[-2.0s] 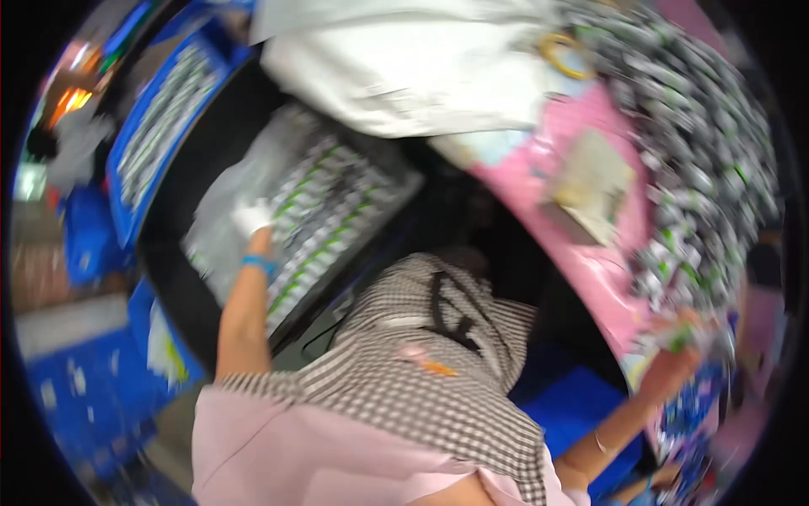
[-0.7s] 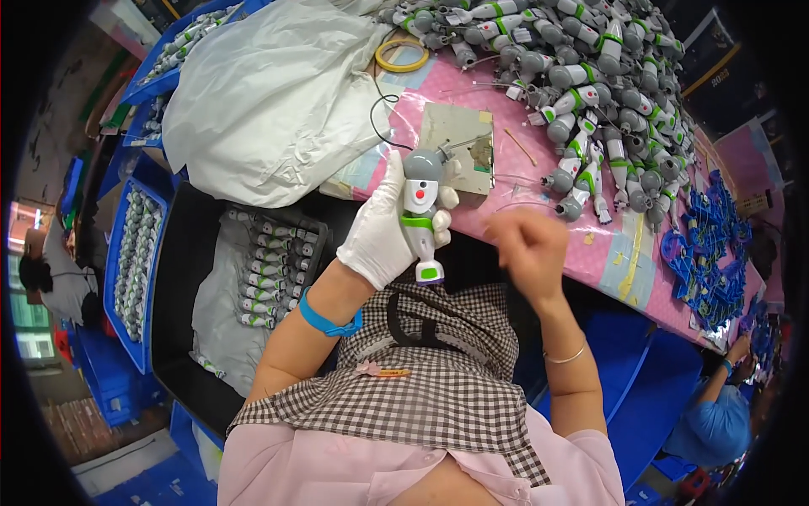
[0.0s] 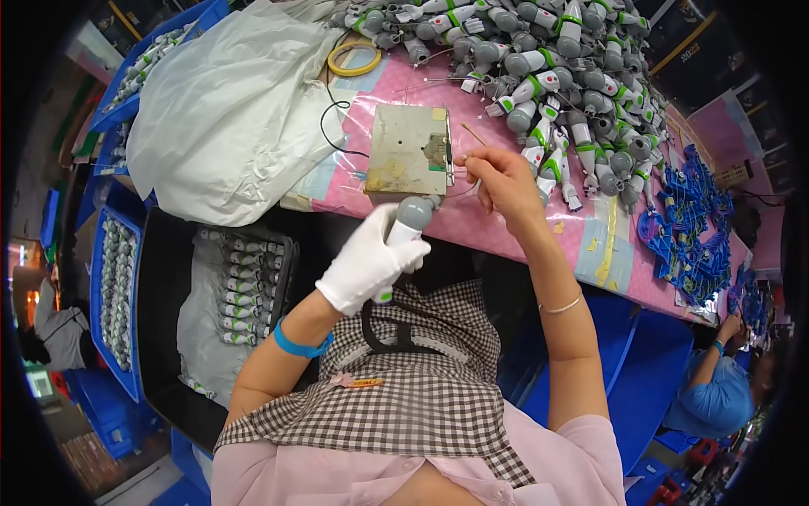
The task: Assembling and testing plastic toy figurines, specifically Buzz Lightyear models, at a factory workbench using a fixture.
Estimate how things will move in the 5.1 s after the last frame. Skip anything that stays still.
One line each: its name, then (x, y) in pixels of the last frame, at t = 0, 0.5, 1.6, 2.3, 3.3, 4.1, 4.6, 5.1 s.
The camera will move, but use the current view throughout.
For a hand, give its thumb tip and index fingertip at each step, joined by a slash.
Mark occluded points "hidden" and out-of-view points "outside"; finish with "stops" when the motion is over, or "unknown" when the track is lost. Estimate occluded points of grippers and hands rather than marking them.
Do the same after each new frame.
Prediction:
white, grey and green toy arm: (399, 245) (403, 212) (233, 342) hidden (235, 351) stops
white, grey and green toy arm: (550, 172) (550, 172) (570, 163) (480, 175) (368, 178) (399, 269) (403, 213) (361, 228)
left hand: (428, 243)/(423, 223) (414, 185)/(425, 190) (215, 324)/(218, 332) (217, 315)/(208, 316) (331, 142)/(380, 134) (414, 241)/(431, 243) (409, 182)/(421, 187) (364, 214)/(372, 213)
right hand: (467, 162)/(458, 163) (453, 156)/(453, 170) (578, 180)/(559, 154) (499, 214)/(504, 153) (399, 259)/(388, 223) (477, 160)/(463, 158) (453, 152)/(450, 166) (476, 148)/(469, 157)

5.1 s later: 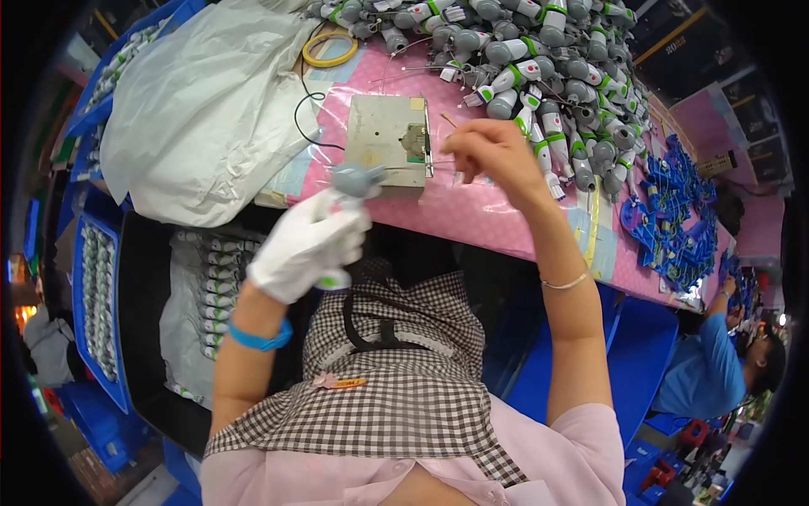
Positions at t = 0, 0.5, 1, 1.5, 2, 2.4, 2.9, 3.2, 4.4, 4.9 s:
white, grey and green toy arm: (341, 225) (218, 363) stops
white, grey and green toy arm: (525, 116) (552, 148) (553, 136) (331, 199) (335, 176) (352, 218) (383, 257) (397, 249) (346, 213) (351, 231)
thin wooden stick: (453, 124) (453, 124) (453, 124) (453, 124) (453, 124) (453, 124) (453, 124) (453, 124) (453, 124) (463, 168)
left hand: (343, 211)/(352, 208) (203, 346)/(208, 349) (216, 349)/(220, 355) (314, 171)/(337, 157) (298, 143)/(348, 122) (313, 155)/(381, 163) (362, 200)/(416, 221) (427, 261)/(417, 230) (356, 184)/(369, 184) (369, 205)/(379, 205)
right hand: (459, 139)/(451, 148) (550, 137)/(546, 116) (536, 128)/(555, 89) (376, 185)/(337, 193) (387, 267)/(373, 210) (432, 193)/(419, 185) (470, 147)/(455, 142) (438, 163)/(436, 160) (482, 120)/(475, 129) (462, 158)/(465, 152)

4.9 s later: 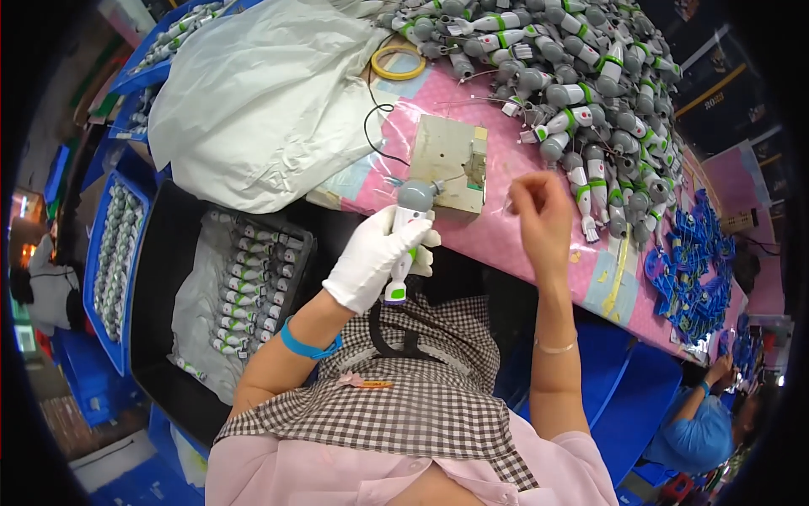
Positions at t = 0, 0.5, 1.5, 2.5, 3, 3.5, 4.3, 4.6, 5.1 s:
white, grey and green toy arm: (406, 240) (418, 235) (421, 236) (271, 246) (220, 372) hidden hidden hidden hidden
white, grey and green toy arm: (582, 192) (582, 192) (582, 192) (582, 192) (598, 182) (616, 258) (434, 221) (435, 214) (435, 210)
thin wooden stick: (512, 199) (447, 216) (449, 212) (508, 172) hidden hidden (518, 173) (483, 204) (450, 204)
left hand: (425, 219)/(431, 220) (440, 221)/(437, 224) (441, 221)/(439, 218) (229, 198)/(271, 229) (207, 354)/(207, 355) (228, 347)/(227, 352) (437, 223)/(434, 193) (441, 225)/(434, 186) (443, 225)/(427, 180)
right hand: (511, 189)/(515, 184) (452, 222)/(451, 208) (450, 224)/(449, 212) (542, 175)/(547, 167) (596, 196)/(610, 184) (617, 247)/(630, 225) (527, 173)/(535, 170) (485, 204)/(487, 192) (458, 216)/(454, 203)

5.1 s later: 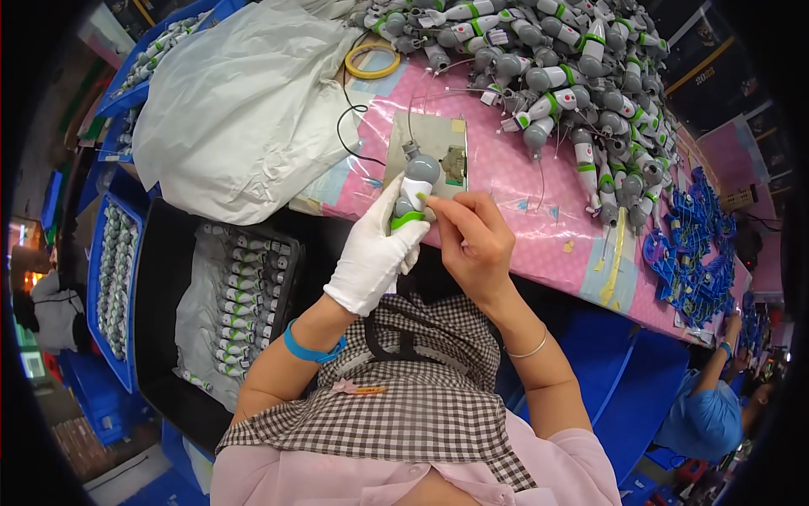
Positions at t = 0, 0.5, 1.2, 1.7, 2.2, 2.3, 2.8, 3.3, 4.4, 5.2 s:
white, grey and green toy arm: (408, 214) (412, 215) (394, 216) (433, 221) (429, 226) (430, 224) (429, 227) (432, 227) (410, 203) (414, 252)
thin wooden stick: (432, 204) (435, 207) (522, 175) (442, 193) (437, 213) (444, 202) (437, 210) (438, 213) (520, 172) (523, 170)
left hand: (426, 225)/(408, 180) (426, 225)/(407, 180) (374, 176)/(408, 182) (440, 229)/(439, 192) (440, 230)/(437, 188) (440, 230)/(437, 187) (439, 232)/(434, 189) (437, 231)/(431, 187) (357, 146)/(407, 145) (379, 179)/(441, 191)
right hand: (441, 215)/(435, 202) (443, 215)/(437, 204) (515, 183)/(517, 171) (450, 206)/(444, 197) (451, 213)/(444, 203) (452, 213)/(444, 203) (452, 213)/(446, 202) (451, 216)/(443, 206) (522, 167)/(519, 159) (480, 191)/(465, 181)

